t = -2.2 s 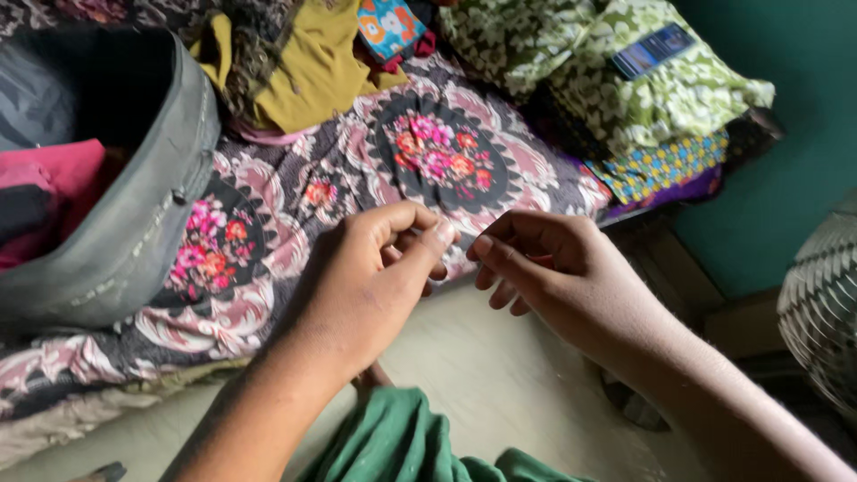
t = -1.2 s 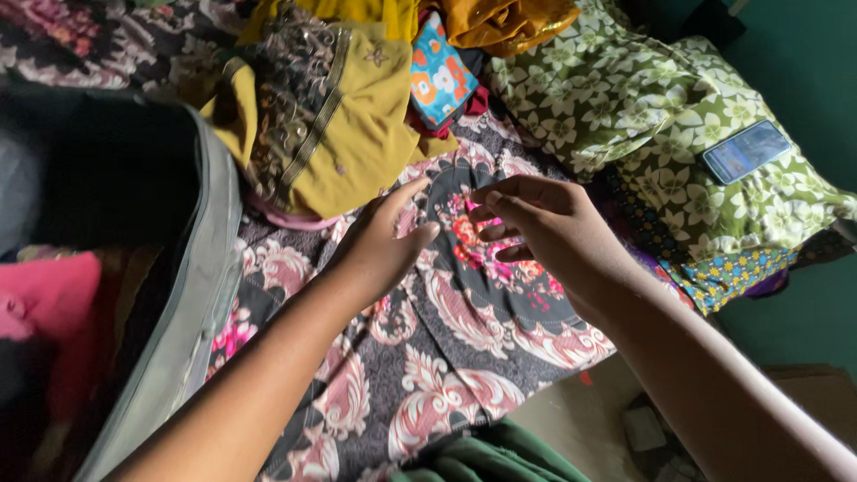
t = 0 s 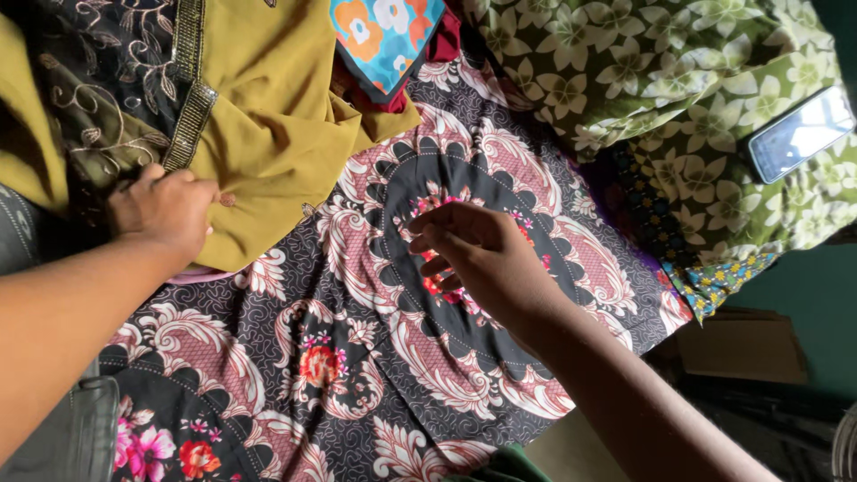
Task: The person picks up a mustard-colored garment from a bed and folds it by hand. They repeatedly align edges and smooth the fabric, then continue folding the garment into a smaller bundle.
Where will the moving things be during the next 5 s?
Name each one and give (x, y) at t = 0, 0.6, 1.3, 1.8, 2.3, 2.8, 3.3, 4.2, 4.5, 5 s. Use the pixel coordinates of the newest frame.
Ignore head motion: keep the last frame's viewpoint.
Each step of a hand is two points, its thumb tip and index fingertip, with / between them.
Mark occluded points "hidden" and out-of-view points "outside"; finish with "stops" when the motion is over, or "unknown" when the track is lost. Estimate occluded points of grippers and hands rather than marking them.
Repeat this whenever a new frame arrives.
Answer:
mustard embroidered garment: (194, 114) (183, 102) outside (207, 431) outside outside outside (410, 266) (389, 246) (356, 222)
left hand: (209, 227)/(215, 200) (311, 242)/(310, 222) outside (313, 426)/(254, 381) outside outside (464, 413)/(465, 417) (427, 329)/(420, 258) (361, 262)/(359, 216) (339, 214)/(324, 182)
right hand: (431, 228)/(412, 229) (423, 231)/(405, 233) outside outside outside outside outside (665, 332)/(686, 328) (634, 273)/(641, 250) (484, 226)/(468, 218)

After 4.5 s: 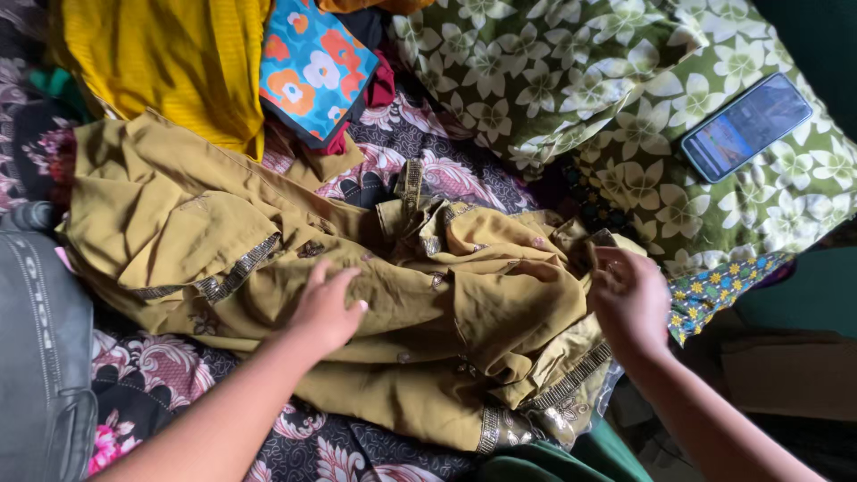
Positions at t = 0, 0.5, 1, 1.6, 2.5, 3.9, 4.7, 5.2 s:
mustard embroidered garment: (368, 288) (356, 280) (328, 274) (340, 337) (390, 435) outside hidden hidden
left hand: (359, 309)/(354, 271) (342, 274)/(328, 250) (379, 263)/(394, 237) (387, 397)/(362, 404) outside outside unknown
right hand: (600, 274)/(601, 252) (445, 257)/(429, 252) (405, 276)/(395, 223) (560, 297)/(543, 309) outside outside unknown

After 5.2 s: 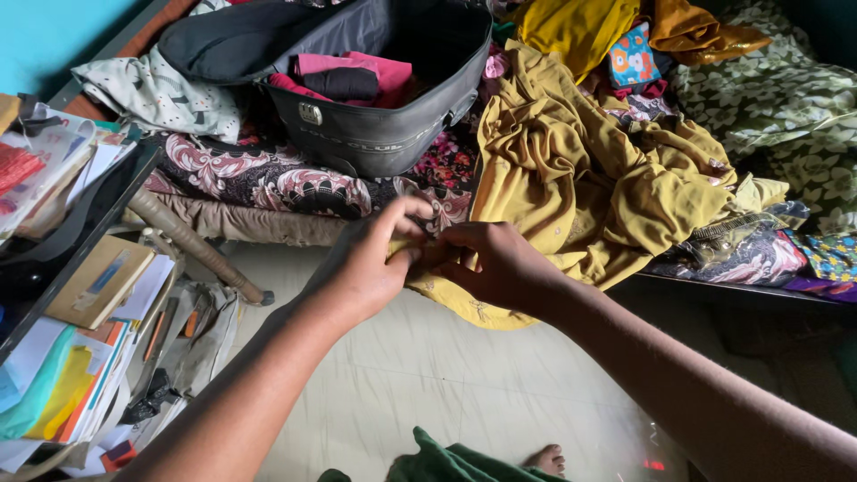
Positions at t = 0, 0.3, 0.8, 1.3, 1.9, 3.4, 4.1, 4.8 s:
mustard embroidered garment: (576, 187) (583, 188) (593, 193) (618, 182) (613, 167) (585, 164) (609, 174) (621, 212)
left hand: (418, 251)/(429, 215) (417, 273)/(417, 261) (321, 217)/(327, 215) (488, 189)/(472, 213) (530, 242)/(525, 247) (499, 185)/(514, 159) (601, 275)/(591, 267) (645, 290)/(623, 280)
right hand: (437, 273)/(433, 257) (455, 281)/(449, 264) (512, 249)/(518, 236) (525, 272)/(523, 257) (535, 282)/(535, 266) (557, 211)/(567, 213) (599, 288)/(592, 269) (695, 357)/(702, 354)

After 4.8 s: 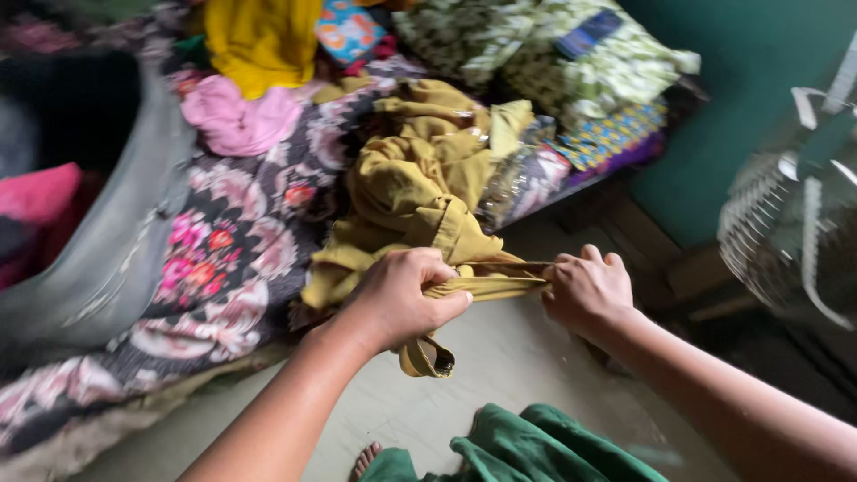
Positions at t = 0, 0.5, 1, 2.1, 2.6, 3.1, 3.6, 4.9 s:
mustard embroidered garment: (415, 208) (496, 206) (503, 228) (526, 477) (467, 421) (474, 394) (466, 309) (488, 240)
left hand: (465, 298)/(446, 290) (525, 378)/(525, 358) (510, 410)/(502, 395) (500, 401)/(494, 378) (431, 318)/(418, 299) (492, 298)/(478, 294) (468, 210)/(454, 209) (506, 192)/(527, 181)
right hand: (550, 297)/(554, 288) outside outside outside (535, 448)/(543, 451) (514, 305)/(539, 297) (489, 286)/(505, 319) (511, 173)/(516, 174)

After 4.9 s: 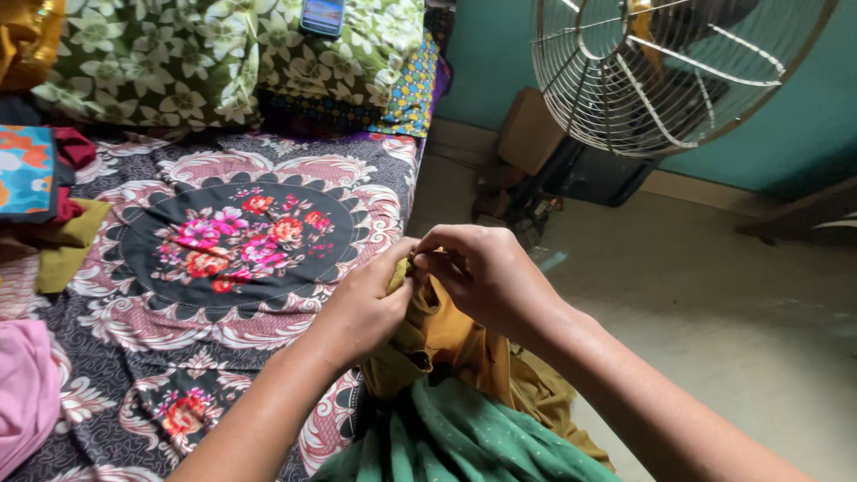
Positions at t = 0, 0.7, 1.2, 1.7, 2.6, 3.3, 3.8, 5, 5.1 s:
mustard embroidered garment: (455, 345) (430, 338) (440, 333) (469, 363) (455, 356) (443, 329) (470, 343) (466, 366) (471, 365)
left hand: (419, 273)/(423, 240) (372, 230)/(357, 239) (364, 227)/(342, 237) (454, 293)/(469, 259) (425, 268)/(417, 264) (389, 217)/(385, 227) (443, 276)/(438, 248) (415, 243)/(404, 256) (427, 247)/(406, 260)
right hand: (421, 261)/(423, 254) (468, 317)/(498, 344) (500, 320)/(518, 339) (461, 279)/(466, 280) (466, 308)/(483, 324) (490, 315)/(507, 334) (496, 274)/(499, 283) (526, 340)/(534, 356) (534, 337)/(543, 354)

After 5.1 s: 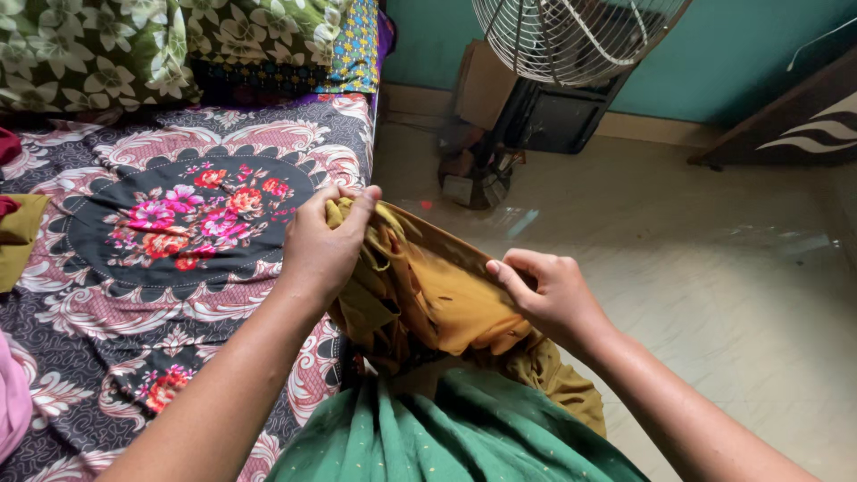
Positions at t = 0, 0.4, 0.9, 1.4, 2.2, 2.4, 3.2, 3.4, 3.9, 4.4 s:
mustard embroidered garment: (435, 301) (481, 322) (538, 403) (544, 397) (603, 459) (596, 449) (566, 422) (551, 395) (497, 345) (489, 331)
left hand: (376, 194)/(359, 211) (439, 251)/(432, 223) (510, 330)/(493, 313) (472, 315)/(449, 313) (587, 364)/(585, 314) (575, 350)/(555, 326) (516, 319)/(492, 312) (470, 287)/(453, 287) (415, 220)/(398, 233) (472, 250)/(477, 210)
right hand: (490, 266)/(501, 281) (497, 254)/(503, 263) (519, 321)/(521, 318) (565, 356)/(579, 366) (598, 349)/(583, 336) (590, 364)/(578, 349) (565, 357)/(572, 340) (560, 339)/(568, 343) (523, 270)/(529, 283) (482, 247)/(482, 244)

